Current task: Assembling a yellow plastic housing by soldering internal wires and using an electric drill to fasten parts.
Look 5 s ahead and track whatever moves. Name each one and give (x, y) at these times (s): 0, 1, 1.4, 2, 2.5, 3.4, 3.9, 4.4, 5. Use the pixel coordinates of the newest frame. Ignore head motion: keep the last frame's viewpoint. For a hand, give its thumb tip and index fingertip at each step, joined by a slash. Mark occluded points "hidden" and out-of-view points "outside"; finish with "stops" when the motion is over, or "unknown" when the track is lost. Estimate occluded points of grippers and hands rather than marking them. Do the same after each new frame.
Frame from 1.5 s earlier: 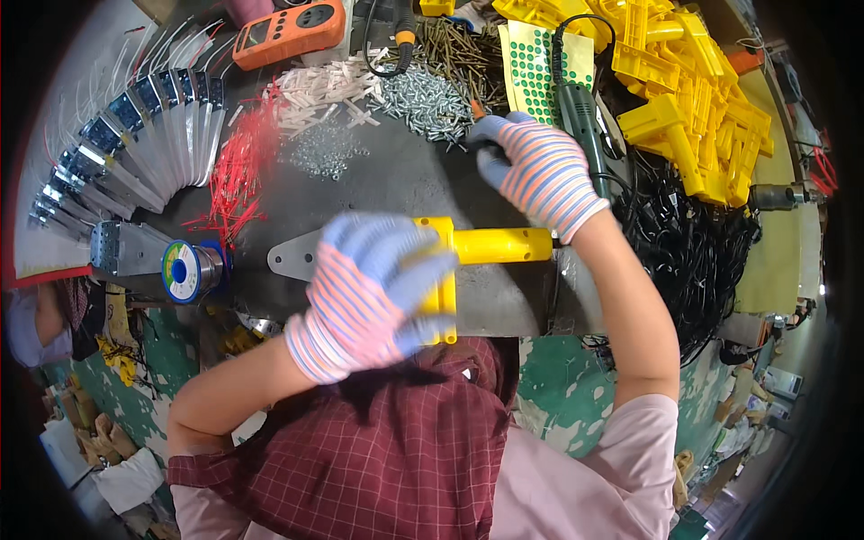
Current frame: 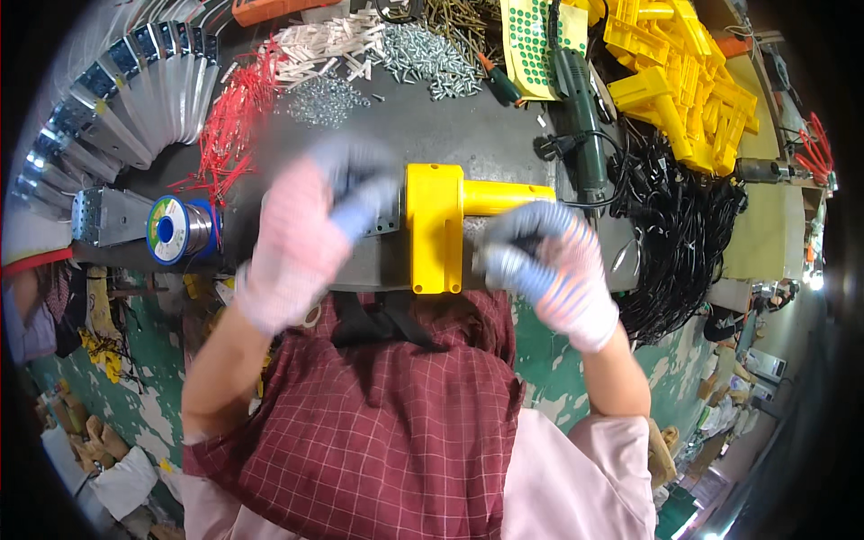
yellow housing with metal plate and power cord: (435, 216) (437, 215) (425, 202) (431, 209) (431, 209) (435, 241) (421, 222) stops
left hand: (391, 189)/(395, 178) (441, 303)/(428, 279) (435, 301)/(437, 280) (379, 105)/(385, 94) (364, 103)/(372, 84) (522, 192)/(520, 178) (464, 214)/(482, 163) (489, 212)/(483, 177) (484, 173)/(478, 137)
right hand: (489, 256)/(490, 235) (463, 161)/(457, 139) (430, 204)/(414, 157) (450, 100)/(441, 89) (436, 116)/(430, 108) (517, 231)/(537, 214) (499, 211)/(506, 194) (488, 40)/(491, 24) (496, 22)/(502, 16)

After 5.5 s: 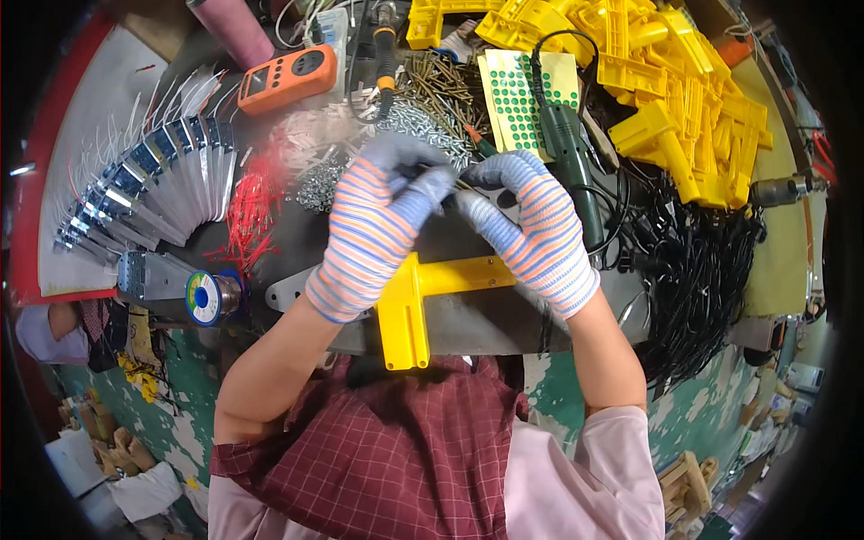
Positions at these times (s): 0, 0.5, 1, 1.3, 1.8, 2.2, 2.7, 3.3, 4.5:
yellow housing with metal plate and power cord: (401, 293) (401, 293) (410, 298) (409, 310) (398, 298) (396, 305) (399, 299) (401, 303) (416, 294)
long brass bolt: (466, 186) (497, 228) (438, 298) (430, 298) (425, 303) (419, 313) (423, 306) (434, 312) hidden
long brass bolt: (439, 178) (428, 222) (419, 262) (422, 263) (427, 265) hidden hidden hidden hidden
left hand: (449, 187)/(447, 163) (462, 256)/(467, 235) (426, 243)/(443, 227) (439, 262)/(460, 246) (398, 277)/(394, 266) (377, 269)/(377, 263) (387, 269)/(385, 258) (385, 278)/(380, 267) (471, 308)/(470, 267)
right hand: (469, 204)/(479, 176) (493, 243)/(503, 230) (458, 309)/(471, 293) (457, 301)/(463, 289) (401, 380)/(420, 324) (399, 382)/(409, 330) (443, 375)/(447, 321) (457, 295)/(465, 277) (603, 219)/(626, 178)

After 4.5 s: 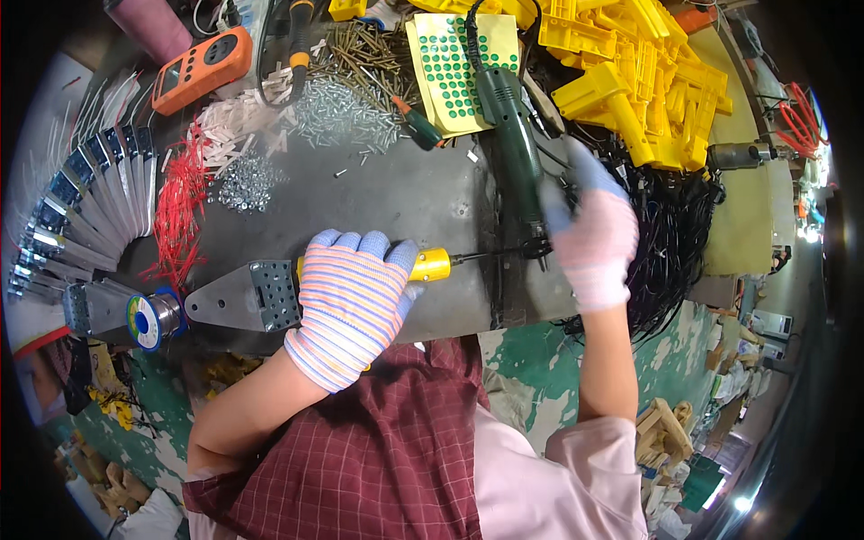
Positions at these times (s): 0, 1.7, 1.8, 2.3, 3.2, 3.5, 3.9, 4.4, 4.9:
yellow housing with metal plate and power cord: (354, 286) (342, 285) (344, 283) (317, 287) (351, 284) (343, 287) (309, 245) (308, 243) (292, 263)
dark green electric drill: (514, 146) (550, 346) (533, 346) (498, 344) (178, 233) (151, 290) (368, 459) (326, 428) (300, 477)
left hand: (414, 292)/(408, 249) (411, 285)/(410, 250) (413, 286)/(409, 251) (411, 268)/(414, 219) (358, 360)/(361, 342) (365, 356)/(364, 339) (358, 301)/(347, 258) (319, 256)/(301, 198) (319, 265)/(304, 202)
right hand: (550, 185)/(573, 141) (492, 305)/(483, 260) (493, 325)/(510, 264) (464, 319)/(531, 186) (247, 354)/(249, 224) (259, 321)/(240, 229) (430, 365)/(397, 295) (375, 380)/(339, 339) (378, 406)/(363, 343)

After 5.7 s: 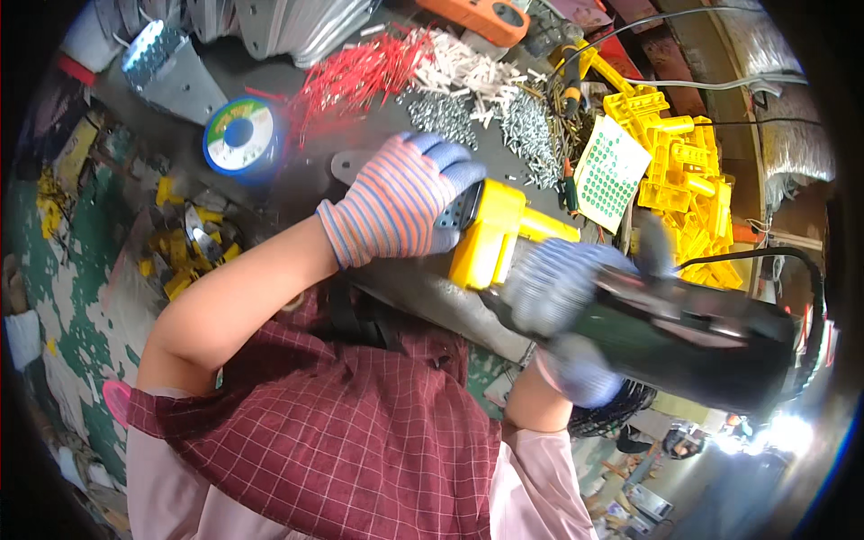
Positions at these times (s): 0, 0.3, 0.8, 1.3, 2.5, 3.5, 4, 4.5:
yellow housing with metal plate and power cord: (494, 223) (467, 266) (449, 265) (451, 267) (448, 278) (456, 276) stops
dark green electric drill: (655, 331) (636, 324) (599, 294) (591, 279) (586, 273) (589, 295) (589, 298) (593, 304)
left hand: (448, 233)/(479, 170) (423, 275)/(461, 213) (413, 274)/(453, 217) (416, 275)/(454, 217) (404, 275)/(444, 225) (456, 134)/(460, 124) (420, 235)/(418, 222) (420, 246)/(425, 231)
right hand: (593, 412)/(672, 228) (704, 332)/(697, 269) (650, 293)/(636, 268) (637, 266)/(623, 255) (622, 262)/(614, 258) (634, 294)/(622, 283) (637, 298)/(624, 274) (642, 307)/(628, 274)

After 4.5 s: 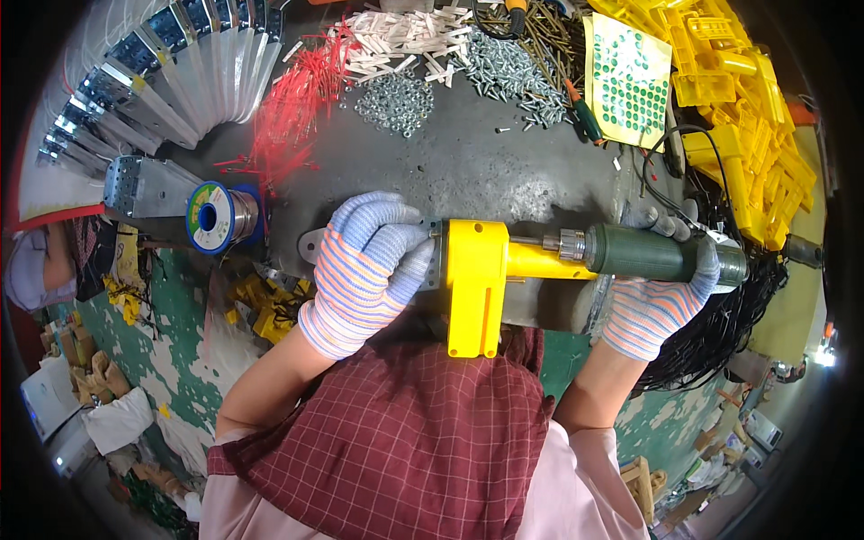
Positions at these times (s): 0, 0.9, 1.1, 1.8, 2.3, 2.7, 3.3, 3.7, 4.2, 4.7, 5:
yellow housing with metal plate and power cord: (477, 270) (476, 269) (476, 269) (480, 252) (467, 248) (471, 246) stops
dark green electric drill: (652, 255) (648, 252) (649, 252) (659, 243) (651, 274) (640, 271) (638, 260) (640, 259) (646, 260) (647, 268) (646, 269)
left hand: (422, 248)/(418, 233) (421, 248)/(422, 232) (421, 248)/(422, 232) (434, 228)/(430, 206) (435, 268)/(423, 240) (416, 231)/(410, 207) (389, 147)/(402, 122) (403, 128)/(405, 115) (423, 267)/(410, 256) (423, 266)/(418, 257) (424, 267)/(425, 257)
right hand: (710, 250)/(687, 205) (703, 248)/(691, 215) (703, 247)/(692, 213) (719, 243)/(698, 214) (705, 272)/(689, 221) (696, 266)/(679, 224) (695, 251)/(676, 222) (696, 250)/(676, 230) (704, 252)/(680, 225) (700, 261)/(682, 226) (701, 265)/(687, 228)

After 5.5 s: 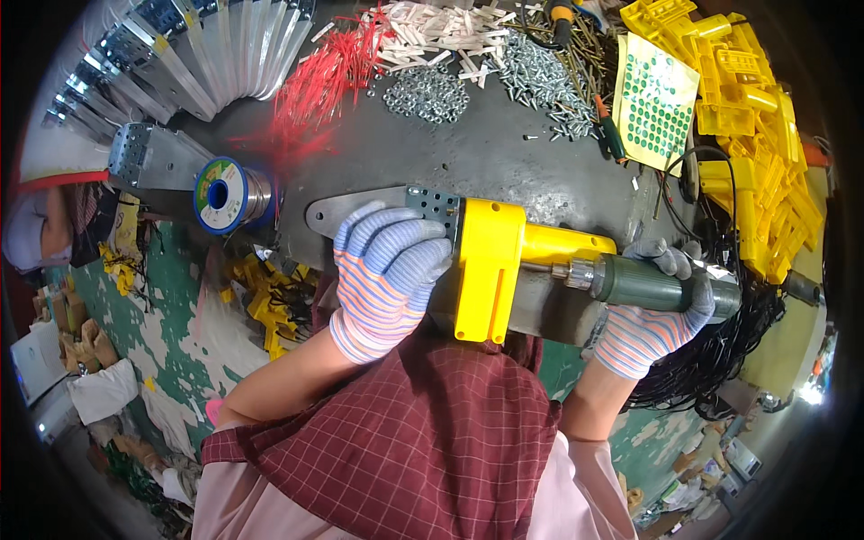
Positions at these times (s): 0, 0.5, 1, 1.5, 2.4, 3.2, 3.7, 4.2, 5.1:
yellow housing with metal plate and power cord: (490, 251) (454, 257) (419, 271) (460, 380) (445, 306) (354, 238) (362, 230) (374, 234) (336, 253)
dark green electric drill: (655, 288) (720, 282) hidden hidden hidden hidden (728, 140) (728, 140) hidden
yellow sheet of green dot stickers: (656, 103) (656, 103) (656, 103) (656, 103) (656, 103) (656, 103) (656, 103) (656, 103) (682, 127)
left hand: (440, 263)/(445, 248) (412, 263)/(437, 202) (391, 289)/(369, 212) (431, 406)/(437, 324) (447, 372)/(423, 249) (298, 275)/(286, 198) (289, 242)/(300, 184) (288, 232)/(293, 181) (557, 229)/(455, 8)
right hand: (708, 289)/(699, 251) (734, 275)/(733, 250) (684, 234)/(720, 198) (694, 165)/(700, 155) outside outside outside outside (734, 159)/(736, 52)

